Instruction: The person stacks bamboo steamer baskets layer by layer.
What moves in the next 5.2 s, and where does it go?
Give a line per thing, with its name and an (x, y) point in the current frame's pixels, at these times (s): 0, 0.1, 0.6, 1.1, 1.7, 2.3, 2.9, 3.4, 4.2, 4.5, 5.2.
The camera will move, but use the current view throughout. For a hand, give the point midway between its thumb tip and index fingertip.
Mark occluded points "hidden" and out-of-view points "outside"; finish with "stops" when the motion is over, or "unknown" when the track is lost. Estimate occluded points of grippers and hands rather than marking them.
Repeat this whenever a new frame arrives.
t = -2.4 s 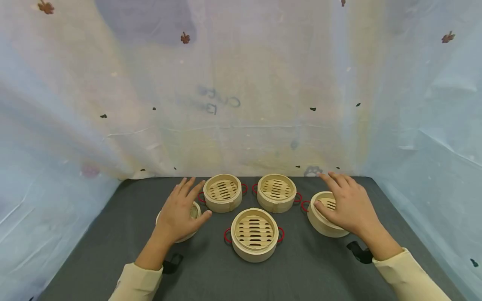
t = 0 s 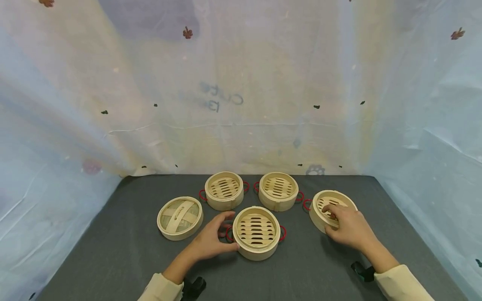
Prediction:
bamboo steamer basket with red handles: (332, 212) (332, 212) (332, 211) (332, 211) (332, 211) (331, 206) (324, 203) (312, 202) (287, 207) (279, 210) (262, 215)
right hand: (323, 221) (323, 222) (323, 221) (323, 220) (322, 219) (321, 215) (315, 212) (303, 213) (279, 221) (272, 225) (254, 234)

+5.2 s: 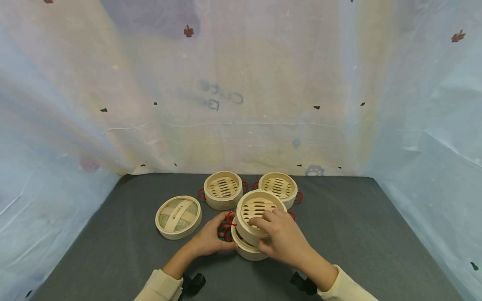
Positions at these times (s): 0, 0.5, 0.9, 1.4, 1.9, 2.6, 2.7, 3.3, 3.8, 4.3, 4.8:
right hand: (252, 234) (247, 238) (247, 240) (246, 241) (246, 242) (247, 242) (247, 242) (248, 242) (248, 235) (262, 218) (273, 206)

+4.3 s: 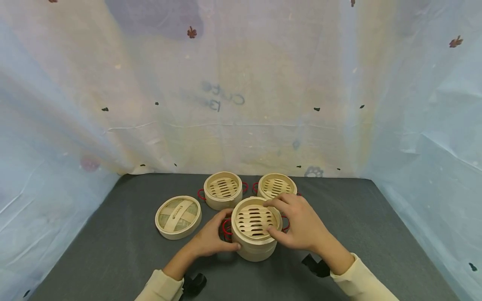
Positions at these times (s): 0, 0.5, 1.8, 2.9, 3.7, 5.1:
right hand: (262, 218) (273, 206) (275, 198) (271, 202) (270, 202) (277, 190)

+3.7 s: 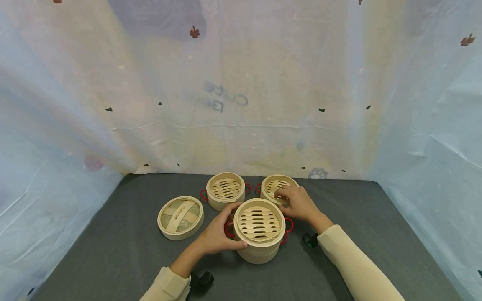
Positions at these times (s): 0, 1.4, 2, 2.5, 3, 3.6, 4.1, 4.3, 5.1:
bamboo steamer basket with red handles: (280, 192) (282, 184) (278, 183) (272, 191) (268, 200) (263, 209) (260, 213) stops
right hand: (272, 204) (280, 192) (280, 195) (273, 206) (270, 216) (266, 229) (263, 232) stops

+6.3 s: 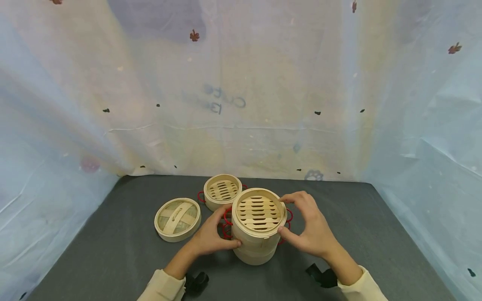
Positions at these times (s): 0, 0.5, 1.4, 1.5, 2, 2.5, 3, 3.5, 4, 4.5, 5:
left hand: (237, 223) (225, 215) (220, 199) (220, 199) (225, 198) (229, 201) (230, 204) (231, 204) (230, 203) (229, 202) (226, 200)

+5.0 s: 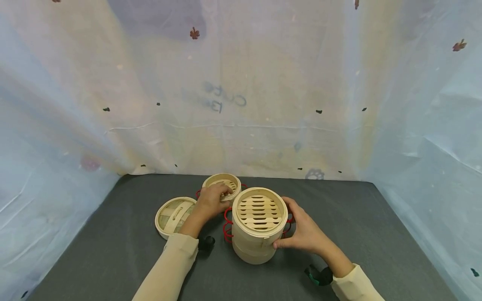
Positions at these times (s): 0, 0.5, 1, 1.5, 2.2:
bamboo steamer basket with red handles: (221, 191) (217, 188) (218, 182) (218, 175) (231, 178)
left hand: (227, 199) (221, 194) (221, 189) (221, 185) (233, 192)

